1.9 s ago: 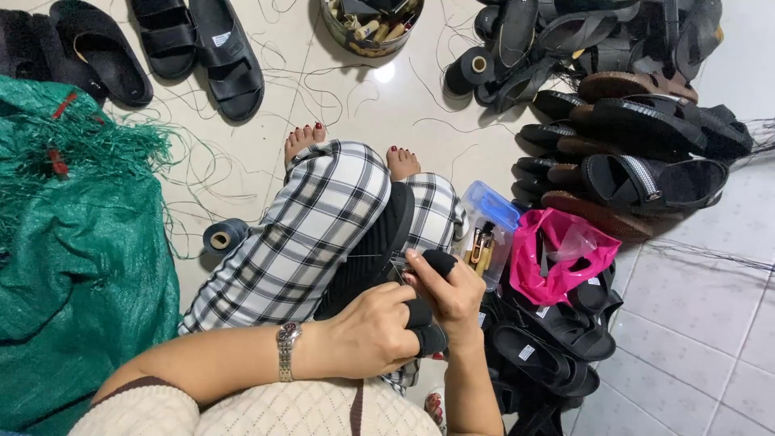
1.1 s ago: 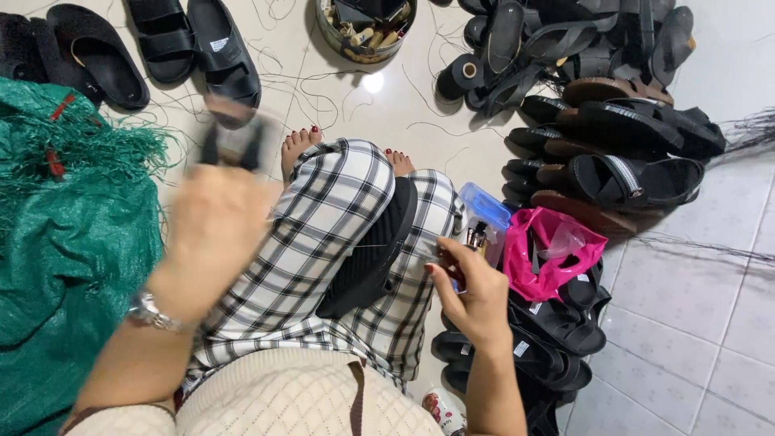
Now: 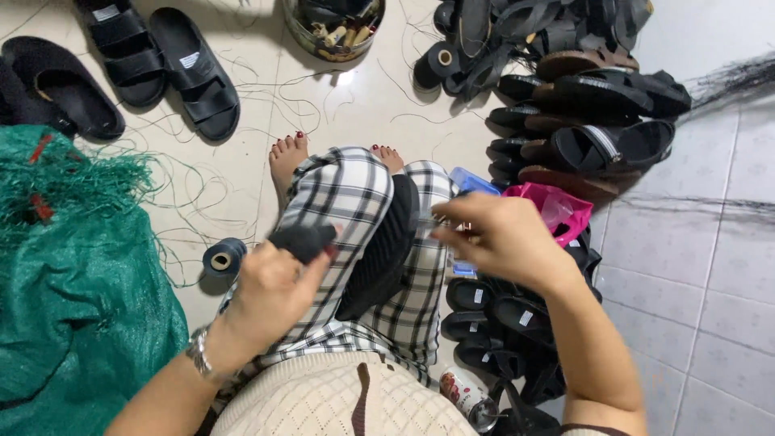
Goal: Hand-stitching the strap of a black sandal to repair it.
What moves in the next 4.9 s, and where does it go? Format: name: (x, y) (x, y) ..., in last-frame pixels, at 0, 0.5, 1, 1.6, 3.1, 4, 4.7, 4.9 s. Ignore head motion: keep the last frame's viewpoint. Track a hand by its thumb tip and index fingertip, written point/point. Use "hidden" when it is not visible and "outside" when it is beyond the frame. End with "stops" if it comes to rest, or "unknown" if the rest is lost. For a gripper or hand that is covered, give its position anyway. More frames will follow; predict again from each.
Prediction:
black slide sandal with white stitching: (385, 248) (373, 226) (254, 298) (294, 242) (351, 198) (378, 197) stops
wooden-handled stitching awl: (442, 223) (424, 266) (416, 278) (409, 275) (431, 273) (431, 275) (413, 288) (413, 294)
left hand: (328, 261)/(312, 276) (357, 297)/(328, 290) (182, 299)/(184, 284) (322, 333)/(296, 329) (303, 286)/(297, 240) (269, 228)/(214, 247) (361, 310)/(353, 248) (369, 301)/(337, 285)
right hand: (446, 236)/(438, 221) (414, 264)/(419, 256) (402, 297)/(409, 281) (400, 284)/(412, 272) (403, 256)/(416, 234) (425, 285)/(407, 257) (418, 300)/(389, 278) (431, 311)/(397, 272)

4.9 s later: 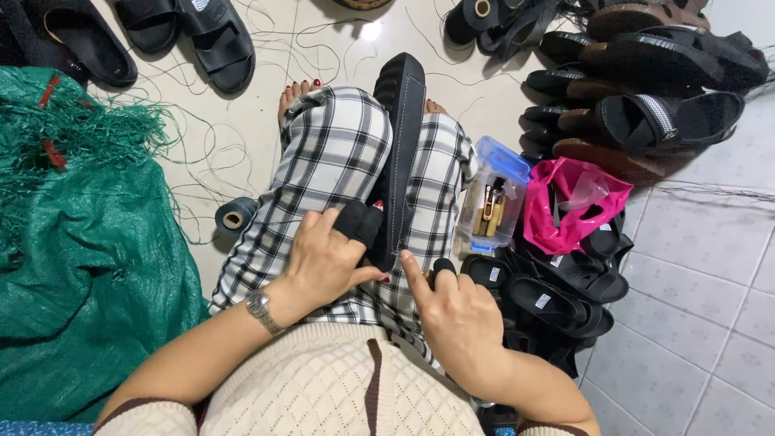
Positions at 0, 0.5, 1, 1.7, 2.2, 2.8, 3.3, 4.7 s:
black slide sandal with white stitching: (397, 163) (400, 159) (401, 161) (400, 170) (400, 170) (397, 166) (392, 177) (367, 172)
wooden-handled stitching awl: (425, 271) (420, 264) (411, 260) (440, 285) (413, 262) (460, 310) (429, 309) (498, 260)
thin dark stitching thread: hidden hidden hidden (360, 310) (374, 258) (409, 286) (395, 282) hidden
left hand: (382, 274)/(351, 255) (387, 269)/(353, 249) (387, 262)/(353, 244) (317, 364)/(323, 358) (369, 268)/(366, 249) (408, 298)/(363, 266) (393, 294)/(358, 277) outside
right hand: (443, 289)/(409, 247) (425, 282)/(398, 250) (411, 268)/(391, 247) (380, 322)/(367, 313) (415, 273)/(408, 260) (430, 315)/(436, 270) (396, 311)/(396, 286) (486, 241)/(481, 249)

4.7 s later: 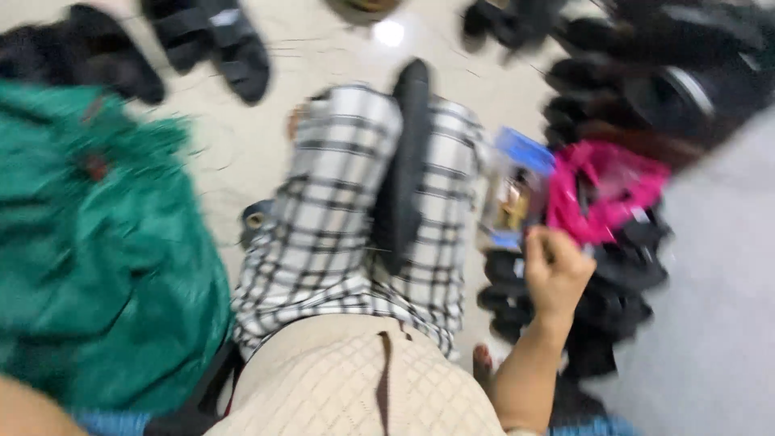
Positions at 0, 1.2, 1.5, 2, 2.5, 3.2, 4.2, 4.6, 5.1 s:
black slide sandal with white stitching: (404, 166) (404, 166) (429, 171) (443, 165) (458, 158) stops
wooden-handled stitching awl: (547, 252) (571, 281) (490, 246) (486, 240) (469, 245) (465, 239) (487, 269) (487, 263) (497, 275)
left hand: (55, 275)/(33, 256) (411, 259)/(413, 179) (423, 271)/(441, 183) (428, 262)/(437, 191) (432, 256)/(436, 198) (413, 265)/(423, 259) (445, 276)/(424, 211) (447, 268)/(427, 210) (441, 270)/(417, 220)
right hand: (534, 234)/(529, 241) (557, 287)/(561, 251) (481, 265)/(462, 237) (484, 259)/(455, 232) (473, 266)/(447, 238) (466, 256)/(463, 243) (454, 261)/(455, 253) (462, 266)/(465, 258) (481, 283)/(471, 277)

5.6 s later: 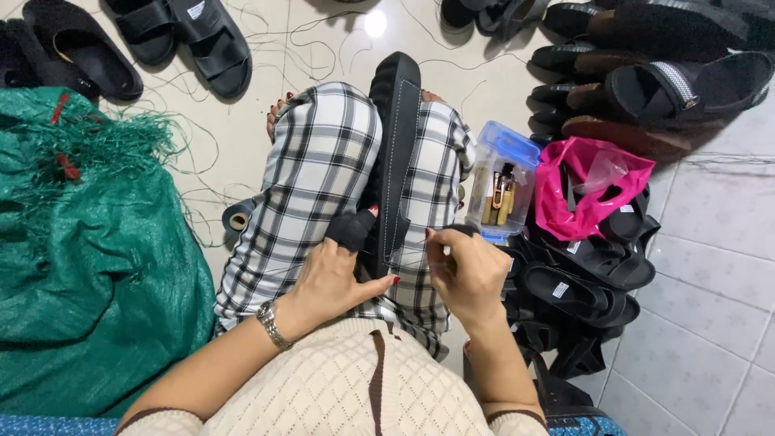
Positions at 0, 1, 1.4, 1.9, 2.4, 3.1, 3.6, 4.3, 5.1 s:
wooden-handled stitching awl: (446, 249) (632, 292) (430, 282) (439, 267) (439, 250) (421, 255) (425, 254) (411, 251) (399, 266)
thin dark stitching thread: (409, 260) (525, 258) (393, 264) (387, 277) (391, 257) hidden hidden hidden (370, 273)
left hand: (402, 277)/(370, 226) (252, 209)/(242, 230) (347, 278)/(313, 280) (371, 270)/(338, 276) (349, 300)/(317, 316) (338, 268)/(313, 210) (373, 282)/(374, 203) (378, 274)/(370, 215) (374, 290)/(346, 277)
right hand: (430, 244)/(424, 239) (603, 255)/(604, 249) (410, 277)/(410, 262) (412, 269)/(411, 278) (414, 238)/(412, 249) (426, 270)/(401, 243) (425, 267)/(394, 246) (404, 259)/(390, 249) (403, 278)/(387, 258)

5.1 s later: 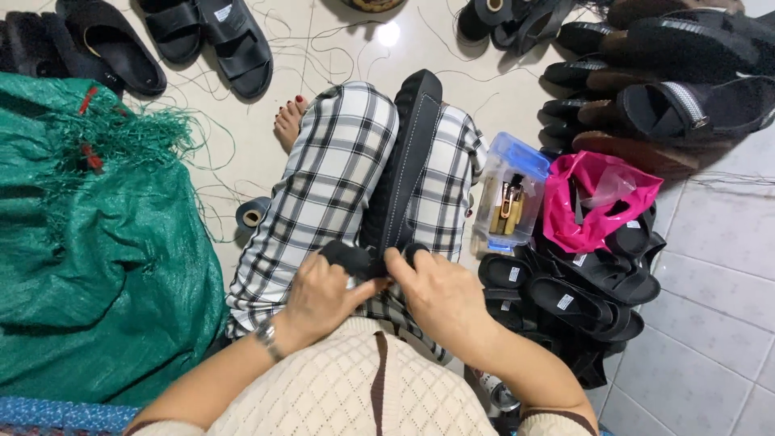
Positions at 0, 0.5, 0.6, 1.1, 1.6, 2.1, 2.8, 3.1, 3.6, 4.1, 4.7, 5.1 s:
wooden-handled stitching awl: (407, 260) (442, 284) (449, 281) (445, 284) (606, 272) (445, 277) (448, 287) (461, 250) (475, 252) (428, 256) (416, 254) (423, 249)
thin dark stitching thread: (378, 269) (400, 266) (399, 266) (408, 263) (430, 255) (356, 249) (370, 266) (403, 258) hidden hidden hidden (370, 257)
left hand: (381, 285)/(353, 272) (392, 293)/(348, 269) (391, 284)/(353, 269) (386, 285)/(356, 271) (237, 216)/(210, 190) (310, 242)/(305, 210) (347, 318)/(337, 318) (363, 278)/(323, 285) (196, 219)/(178, 229) (372, 290)/(382, 201) (384, 275)/(385, 211) (359, 284)/(363, 256)
right hand: (411, 273)/(396, 253) (412, 283)/(410, 273) (419, 293)/(417, 291) (437, 278)/(424, 268) (588, 244)/(593, 238) (421, 261)/(426, 241) (417, 280)/(415, 281) (438, 243)/(433, 255) (461, 248)/(450, 219) (424, 267)/(399, 249) (420, 267)/(393, 246) (425, 256)/(424, 252)

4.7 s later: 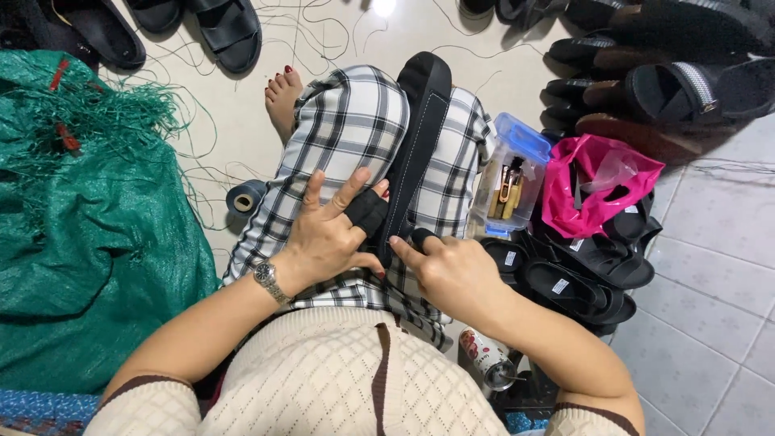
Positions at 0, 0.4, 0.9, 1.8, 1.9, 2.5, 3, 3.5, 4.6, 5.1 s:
black slide sandal with white stitching: (412, 157) (409, 160) (409, 160) (403, 171) (402, 174) (408, 172) (401, 184) (399, 178) (399, 178) (410, 177)
wooden-handled stitching awl: (418, 248) (425, 244) (412, 235) (441, 275) (430, 281) (440, 285) (417, 284) (630, 272) (513, 219) (433, 257)
thin dark stitching thread: hidden (372, 253) (378, 245) (398, 262) (396, 266) (399, 266) (399, 272) (430, 261) (351, 254) hidden
left hand: (384, 269)/(387, 203) (361, 281)/(365, 251) (372, 262)/(367, 253) (392, 278)/(352, 277) (389, 285)/(351, 279) (387, 275)/(353, 268) (382, 292)/(356, 266) (200, 204)/(177, 184) (259, 262)/(252, 271) (372, 288)/(385, 197)
right hand: (422, 262)/(395, 240) (427, 251)/(427, 246) (420, 248)/(409, 235) (408, 295)/(410, 271) (401, 285)/(399, 275) (418, 282)/(418, 283) (429, 273)/(423, 268) (608, 252)/(635, 228) (481, 221)/(492, 197) (432, 270)/(409, 243)

